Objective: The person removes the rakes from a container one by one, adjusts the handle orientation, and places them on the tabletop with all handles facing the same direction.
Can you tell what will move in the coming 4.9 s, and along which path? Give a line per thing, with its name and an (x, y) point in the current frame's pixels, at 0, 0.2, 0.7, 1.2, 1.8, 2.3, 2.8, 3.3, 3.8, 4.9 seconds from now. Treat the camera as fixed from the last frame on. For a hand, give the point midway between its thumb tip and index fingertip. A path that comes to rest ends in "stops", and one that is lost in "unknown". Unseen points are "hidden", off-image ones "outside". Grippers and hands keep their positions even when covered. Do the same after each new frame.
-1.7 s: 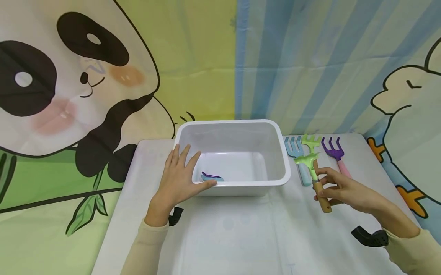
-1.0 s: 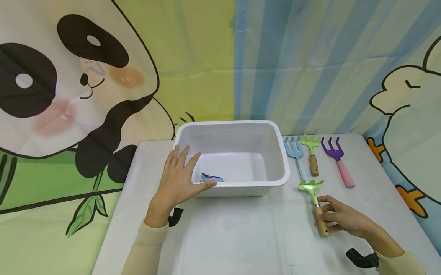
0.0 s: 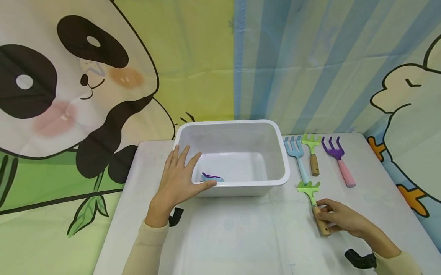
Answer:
right hand: (316, 212) (316, 210) (312, 173) (283, 148) (220, 140) (210, 156) (217, 179) (222, 185) (227, 190) (225, 183)

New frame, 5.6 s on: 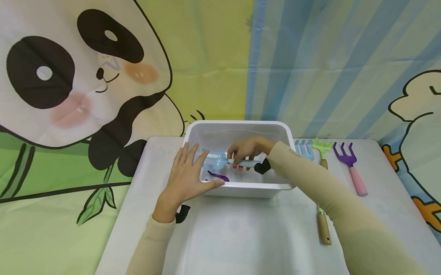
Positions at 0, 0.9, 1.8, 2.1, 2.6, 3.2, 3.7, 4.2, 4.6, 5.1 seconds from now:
light blue rake: (232, 161) (266, 143) (348, 186) (356, 199) (355, 216) (349, 219) stops
right hand: (230, 165) (265, 147) (348, 188) (354, 201) (352, 218) (345, 221) (349, 214) (329, 181) (308, 156) (260, 140)

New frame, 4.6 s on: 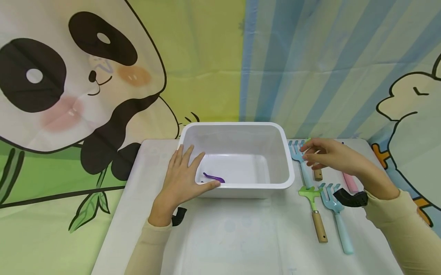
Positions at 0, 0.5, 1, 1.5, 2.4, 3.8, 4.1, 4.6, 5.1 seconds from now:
purple rake with pink handle: (219, 180) (219, 180) (219, 180) (219, 180) (219, 180) (234, 154) (242, 146) (270, 145) (316, 164)
right hand: (301, 155) (254, 141) (225, 152) (221, 172) (230, 192) (238, 159) (244, 149) (273, 150) (320, 168)

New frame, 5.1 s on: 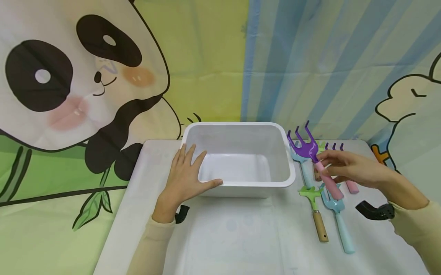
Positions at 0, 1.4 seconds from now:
purple rake with pink handle: (316, 163) (371, 226)
right hand: (320, 167) (373, 233)

